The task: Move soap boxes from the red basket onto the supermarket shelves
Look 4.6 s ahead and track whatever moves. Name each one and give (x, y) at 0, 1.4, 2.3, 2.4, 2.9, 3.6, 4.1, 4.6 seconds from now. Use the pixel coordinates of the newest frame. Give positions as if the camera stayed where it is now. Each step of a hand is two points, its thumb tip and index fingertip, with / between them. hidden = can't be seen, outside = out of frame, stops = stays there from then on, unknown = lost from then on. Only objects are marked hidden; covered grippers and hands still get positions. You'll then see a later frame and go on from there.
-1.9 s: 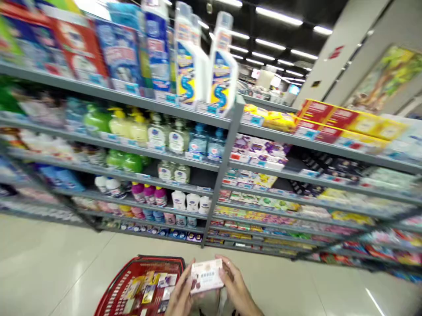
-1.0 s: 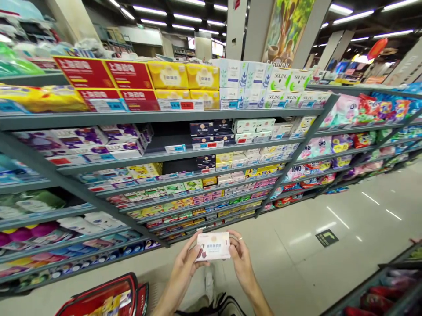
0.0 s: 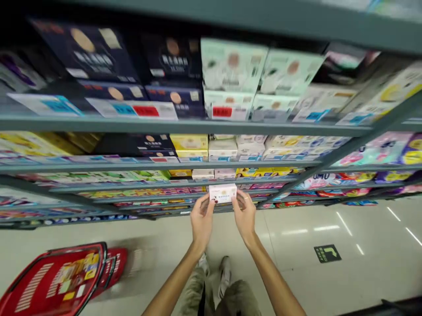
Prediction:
pale pink soap box with dark red flowers: (223, 193) (223, 172) stops
left hand: (214, 200)/(210, 195) (217, 181)/(212, 172) (218, 182)/(216, 172) (219, 182)/(216, 172) (240, 187)/(237, 176) (210, 185)/(209, 181) (243, 187)/(241, 178) (243, 189)/(241, 179)
right hand: (234, 199)/(235, 191) (223, 189)/(228, 177) (224, 189)/(229, 177) (225, 190)/(228, 178) (256, 175)/(258, 169) (228, 183)/(226, 179) (251, 172)/(256, 167) (253, 171)/(256, 168)

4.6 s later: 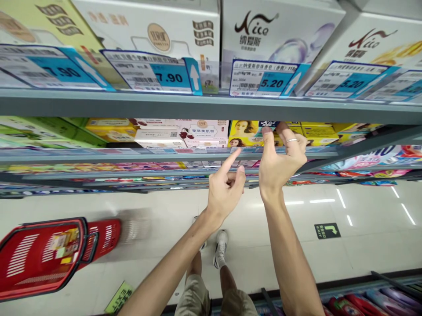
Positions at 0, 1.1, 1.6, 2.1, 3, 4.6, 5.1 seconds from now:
left hand: (243, 168)/(240, 148) (188, 139)/(181, 135) (189, 137)/(185, 139) (185, 142)/(179, 137) (169, 151)/(170, 145) unknown
right hand: (267, 130)/(275, 124) (235, 147)/(237, 140) (226, 139)/(227, 138) (226, 141)/(226, 141) (205, 150)/(205, 145) unknown

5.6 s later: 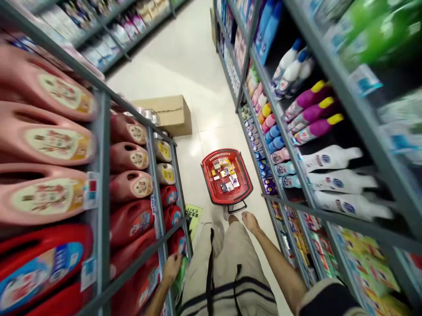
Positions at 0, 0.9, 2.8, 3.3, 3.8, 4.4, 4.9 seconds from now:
right hand: (240, 216)/(242, 214) (225, 174)/(224, 172) unknown

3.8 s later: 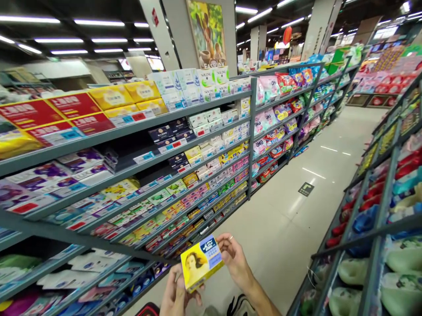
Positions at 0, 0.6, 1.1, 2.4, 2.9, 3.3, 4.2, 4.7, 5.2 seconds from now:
yellow and navy Nice soap box: (202, 262) (246, 176) (263, 159) (237, 155) (235, 152) (234, 152) stops
left hand: (189, 266)/(189, 262) (235, 175)/(235, 177) (259, 158)/(254, 162) (238, 158)/(234, 156) (237, 158)/(232, 154) (237, 157)/(231, 153) (237, 162)/(230, 155) (237, 161)/(232, 156) (232, 160)/(231, 159)
right hand: (223, 257)/(216, 243) (257, 177)/(256, 173) (272, 158)/(268, 157) (242, 155)/(241, 151) (240, 152)/(239, 148) (238, 152)/(237, 149) (235, 153)/(235, 150) (236, 153)/(235, 149) (237, 157)/(235, 157)

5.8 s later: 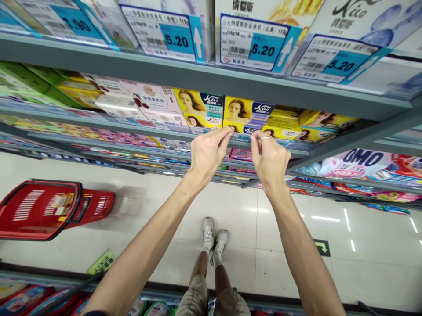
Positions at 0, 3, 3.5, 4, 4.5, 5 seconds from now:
yellow and white soap box with purple stripe: hidden hidden (35, 196) outside outside outside
right hand: (253, 138)/(252, 136) outside (37, 203)/(45, 201) unknown

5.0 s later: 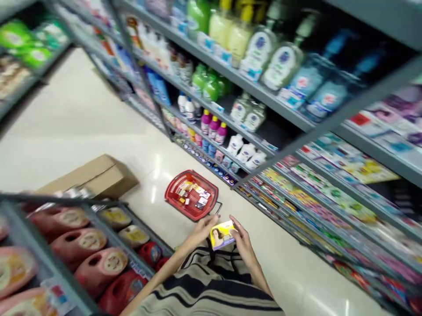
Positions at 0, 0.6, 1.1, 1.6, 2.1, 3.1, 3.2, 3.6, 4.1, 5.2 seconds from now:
yellow and white soap box with purple stripe: (224, 234) outside outside outside outside outside outside outside outside outside
left hand: (217, 218)/(221, 217) outside/(353, 290) outside outside outside outside outside outside outside outside
right hand: (230, 228)/(228, 218) outside outside outside outside outside outside outside outside outside

